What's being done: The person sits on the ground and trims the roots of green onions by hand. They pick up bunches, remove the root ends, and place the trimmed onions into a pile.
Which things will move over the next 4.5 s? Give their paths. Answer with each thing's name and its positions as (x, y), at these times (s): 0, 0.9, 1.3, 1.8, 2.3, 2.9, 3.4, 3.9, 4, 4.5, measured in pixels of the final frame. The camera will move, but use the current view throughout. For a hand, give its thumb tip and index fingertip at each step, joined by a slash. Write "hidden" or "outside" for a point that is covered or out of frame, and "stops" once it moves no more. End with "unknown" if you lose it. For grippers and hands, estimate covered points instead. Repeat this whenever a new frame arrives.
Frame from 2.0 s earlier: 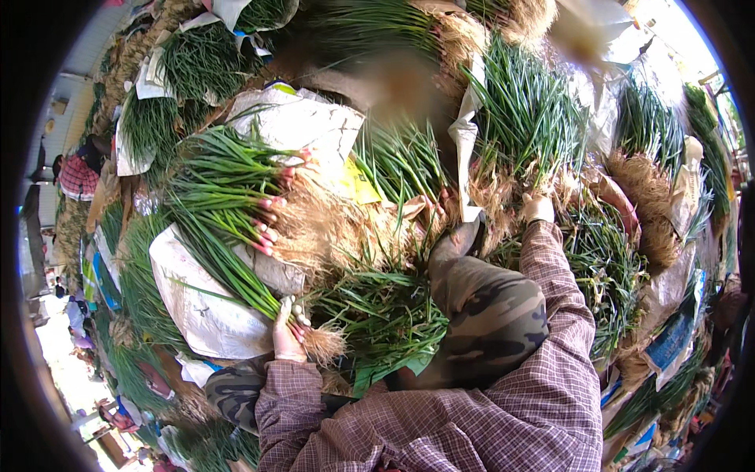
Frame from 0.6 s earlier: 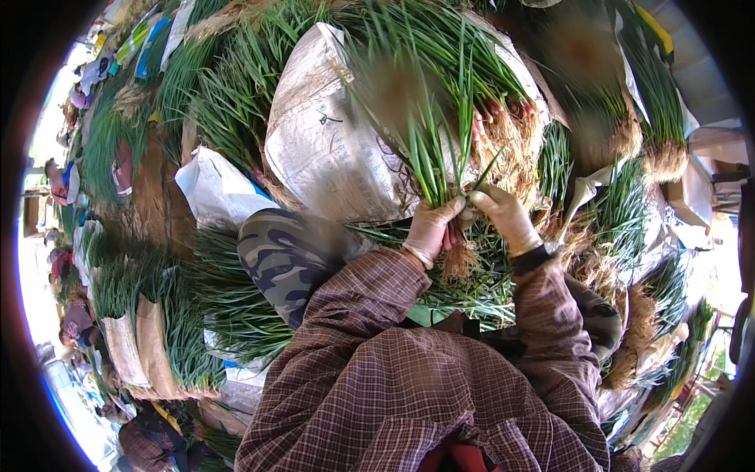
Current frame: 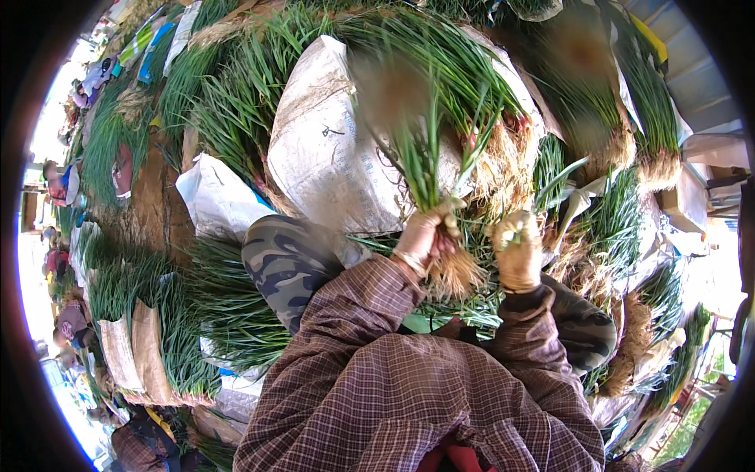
bunch of green onions: (425, 183) (413, 165) (424, 176) (401, 162) (399, 153) (416, 174) (418, 174) (411, 168) stops
left hand: (443, 199)/(457, 201) (436, 182)/(444, 184) (446, 195)/(454, 209) (428, 181)/(435, 190) (434, 182)/(447, 181) (451, 194)/(454, 205) (442, 200)/(455, 205) (430, 190)/(446, 191) (431, 187)/(447, 189) (445, 186)/(451, 192)
right hand: (525, 219)/(510, 223) (472, 207)/(478, 204) (438, 174)/(439, 173) (521, 208)/(508, 218) (480, 143)/(484, 141) (443, 176)/(448, 185) (462, 171)/(449, 173) (494, 199)/(493, 189) (487, 160)/(491, 149) (491, 194)/(490, 184)

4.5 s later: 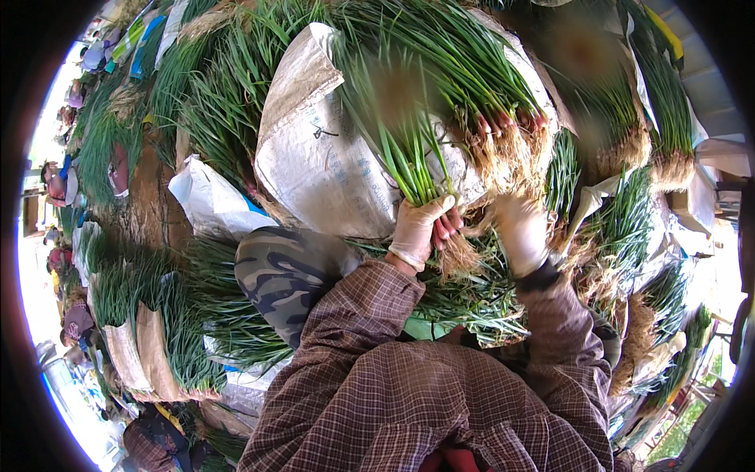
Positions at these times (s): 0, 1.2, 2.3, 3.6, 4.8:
left hand: (454, 195)/(460, 201) (449, 191)/(456, 200) (433, 194)/(446, 192) (442, 200)/(450, 211) (441, 201)/(452, 209)
right hand: (503, 201)/(503, 189) (469, 208)/(479, 199) (492, 145)/(500, 138) (490, 190)/(483, 196) (462, 219)/(466, 209)

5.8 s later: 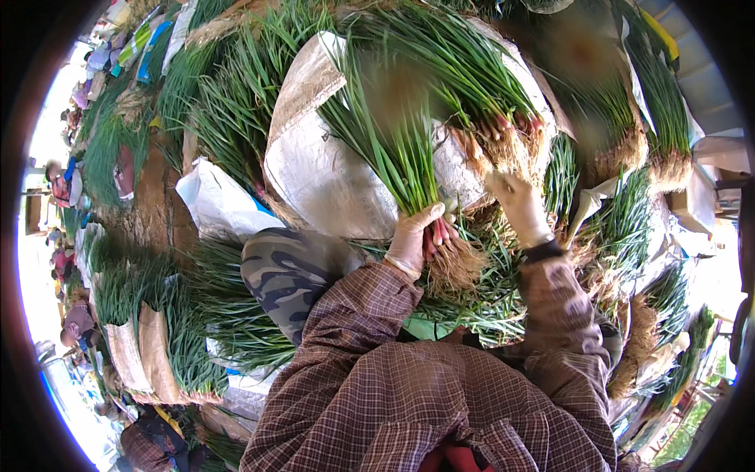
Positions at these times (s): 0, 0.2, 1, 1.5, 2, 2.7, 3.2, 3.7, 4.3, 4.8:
bunch of green onions: (410, 177) (411, 172) (417, 183) (418, 185) (403, 180) (402, 176) (416, 179) (418, 183) (409, 168) (395, 169)
left hand: (437, 206)/(448, 210) (433, 199)/(448, 196) (441, 212)/(452, 221) (456, 216)/(459, 234) (434, 206)/(445, 209) (424, 199)/(438, 193) (440, 205)/(454, 204) (433, 218)/(448, 220) (434, 201)/(451, 193) (428, 200)/(435, 182)
right hand: (483, 189)/(486, 182) (477, 154)/(486, 152) (454, 208)/(455, 185) (443, 174)/(453, 164) (531, 233)/(516, 226) (470, 158)/(478, 156) (480, 211)/(485, 207) (457, 184)/(441, 187) (507, 245)/(505, 237) (492, 158)/(493, 149)

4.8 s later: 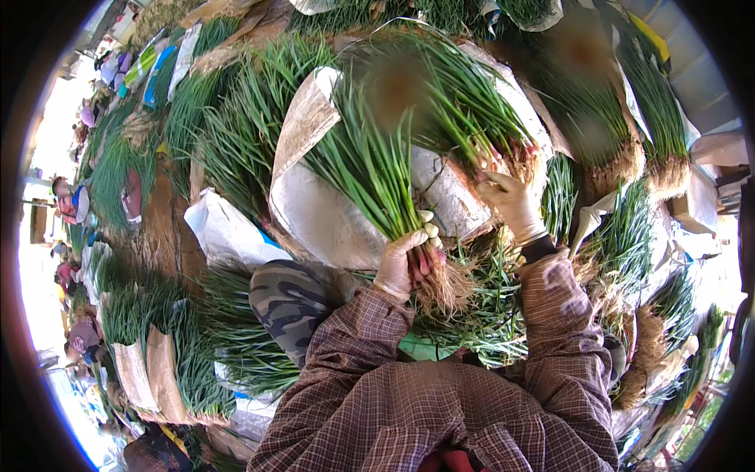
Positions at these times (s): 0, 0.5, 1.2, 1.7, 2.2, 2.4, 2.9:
bunch of green onions: (390, 203) (406, 211) (409, 211) (410, 197) (412, 199) (419, 204) (411, 205)
left hand: (423, 232)/(430, 213) (433, 235)/(447, 231) (438, 237)/(448, 242) (436, 221)/(447, 214) (443, 219)/(455, 224) (447, 233)/(458, 238) (441, 234)/(454, 238)
right hand: (486, 185)/(487, 175) (490, 246)/(487, 232) (514, 240)/(502, 251) (484, 169)/(487, 161) (494, 227)/(492, 215) (465, 223)/(461, 214) (499, 250)/(493, 255)

